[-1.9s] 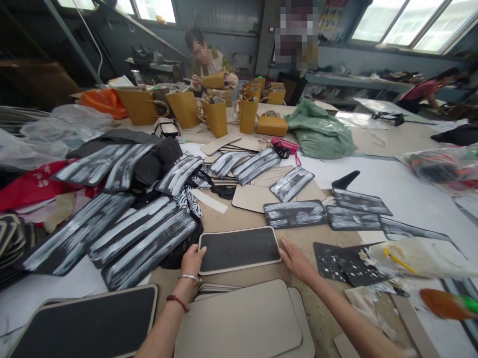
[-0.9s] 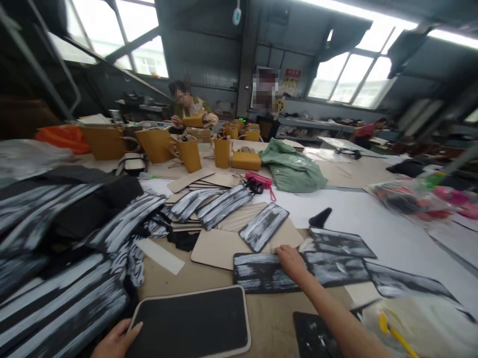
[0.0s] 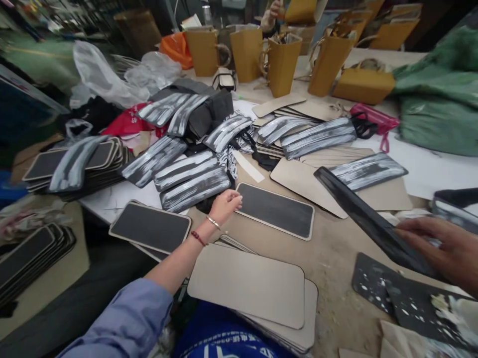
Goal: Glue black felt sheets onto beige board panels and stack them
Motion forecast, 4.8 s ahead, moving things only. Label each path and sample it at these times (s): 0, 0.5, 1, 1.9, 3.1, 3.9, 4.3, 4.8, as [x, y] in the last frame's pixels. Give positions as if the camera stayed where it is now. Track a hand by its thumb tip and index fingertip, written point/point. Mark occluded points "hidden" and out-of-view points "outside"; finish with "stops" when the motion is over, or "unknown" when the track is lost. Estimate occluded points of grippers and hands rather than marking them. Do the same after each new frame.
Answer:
black felt sheet with glue: [373, 223] [237, 243] [231, 262] [240, 274] [240, 284] [242, 284] [240, 287] [239, 288]
left hand: [242, 197]/[240, 197] [203, 193]/[208, 214] [201, 231]/[201, 221] [191, 269]/[194, 250] [201, 266]/[194, 274] [200, 264]/[194, 263] [200, 266]/[195, 269] [201, 269]/[200, 270]
right hand: [398, 235]/[396, 232] [290, 277]/[280, 269] [266, 309]/[257, 296] [308, 280]/[308, 284] [300, 278]/[302, 289] [300, 278]/[304, 288] [301, 279]/[303, 288] [304, 280]/[305, 286]

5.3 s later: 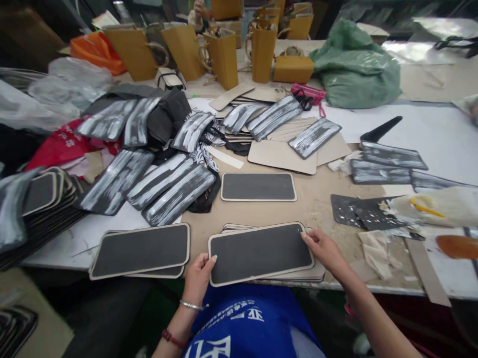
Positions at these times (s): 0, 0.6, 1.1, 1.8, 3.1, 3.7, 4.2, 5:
black felt sheet with glue: [260, 253] [262, 251] [260, 252] [258, 251] [261, 190] [305, 215] [333, 190] [338, 189]
beige board panel: [260, 254] [261, 252] [260, 253] [258, 251] [262, 189] [304, 215] [333, 189] [338, 189]
left hand: [219, 256]/[217, 261] [212, 248]/[213, 259] [210, 250]/[214, 258] [213, 245]/[216, 252] [228, 178]/[225, 186] [255, 218]/[260, 216] [289, 180]/[284, 188] [242, 203]/[245, 188]
right hand: [304, 235]/[307, 243] [300, 239]/[307, 247] [299, 239]/[305, 247] [300, 244]/[311, 252] [294, 183]/[302, 189] unknown

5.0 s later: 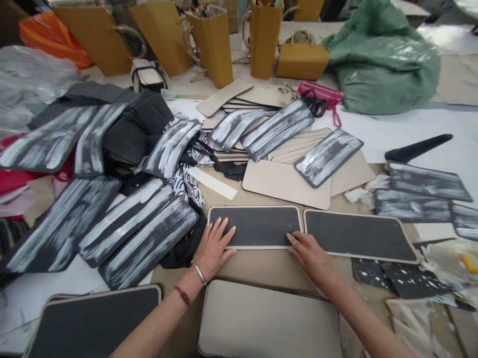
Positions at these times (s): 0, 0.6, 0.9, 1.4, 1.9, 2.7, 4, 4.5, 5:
left hand: [233, 249]/[235, 229] [233, 249]/[236, 230] [233, 249]/[235, 231] [219, 248]/[219, 224] [224, 250]/[227, 234] [223, 249]/[227, 234] [246, 250]/[245, 223] stops
right hand: [291, 249]/[286, 237] [291, 250]/[286, 237] [291, 251]/[286, 237] [291, 250]/[286, 237] [291, 250]/[286, 238] [306, 235]/[306, 239] [264, 231]/[263, 211] [263, 231]/[262, 213] [265, 235]/[265, 217]

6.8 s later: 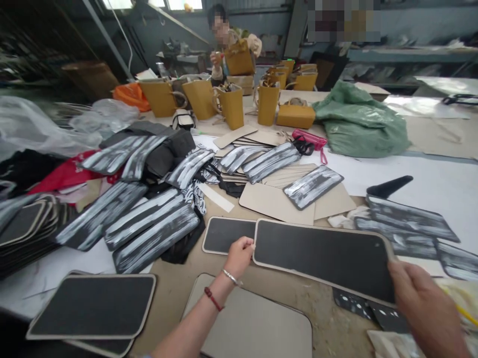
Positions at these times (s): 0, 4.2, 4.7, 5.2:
black felt sheet with glue: [323, 257] [244, 240] stops
beige board panel: [323, 258] [243, 241] stops
black felt sheet with glue: [313, 186] [323, 262] [249, 327] [243, 326]
left hand: [255, 246]/[257, 248] [200, 274]/[206, 274] [175, 326]/[178, 339] [181, 323]/[177, 339]

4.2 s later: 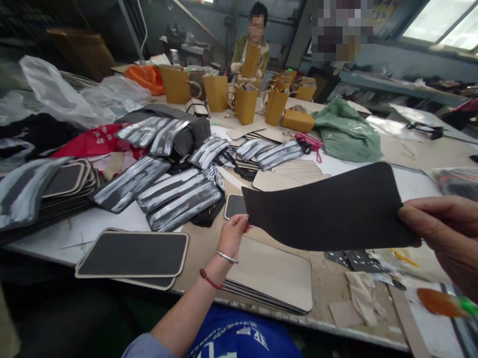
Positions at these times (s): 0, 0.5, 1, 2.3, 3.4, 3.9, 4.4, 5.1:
black felt sheet with glue: [329, 212] [268, 267] [262, 269] [264, 271] [262, 269] [267, 272] [267, 271] [261, 270]
left hand: [249, 215]/[249, 220] [220, 259]/[220, 270] [221, 261]/[218, 272] [221, 260]/[217, 270] [224, 263]/[219, 270] [221, 263]/[218, 271] [219, 264]/[215, 271] [256, 265]/[255, 243]

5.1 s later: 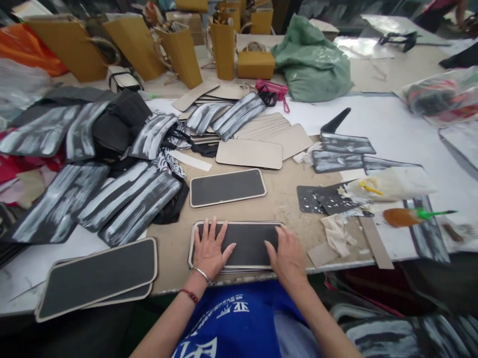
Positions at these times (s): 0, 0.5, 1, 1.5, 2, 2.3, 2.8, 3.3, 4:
black felt sheet with glue: [239, 245] [239, 245] [241, 246] [244, 245] [233, 240] [214, 239] [218, 233] [224, 232] [228, 228]
beige board panel: [239, 246] [239, 246] [240, 248] [241, 248] [226, 244] [204, 245] [212, 238] [221, 237] [226, 232]
left hand: [232, 244]/[226, 223] [233, 244]/[228, 223] [200, 249]/[192, 235] [188, 249]/[190, 238] [182, 243]/[173, 229] [198, 225]/[204, 224] [200, 211]/[207, 214] [205, 212]/[212, 207] [208, 209]/[215, 212]
right hand: [267, 242]/[273, 232] [276, 243]/[282, 224] [288, 248]/[284, 239] [278, 244]/[280, 248] [269, 237]/[272, 235] [244, 220]/[247, 221] [244, 192]/[245, 205] [249, 191]/[248, 202] [252, 189]/[251, 201]

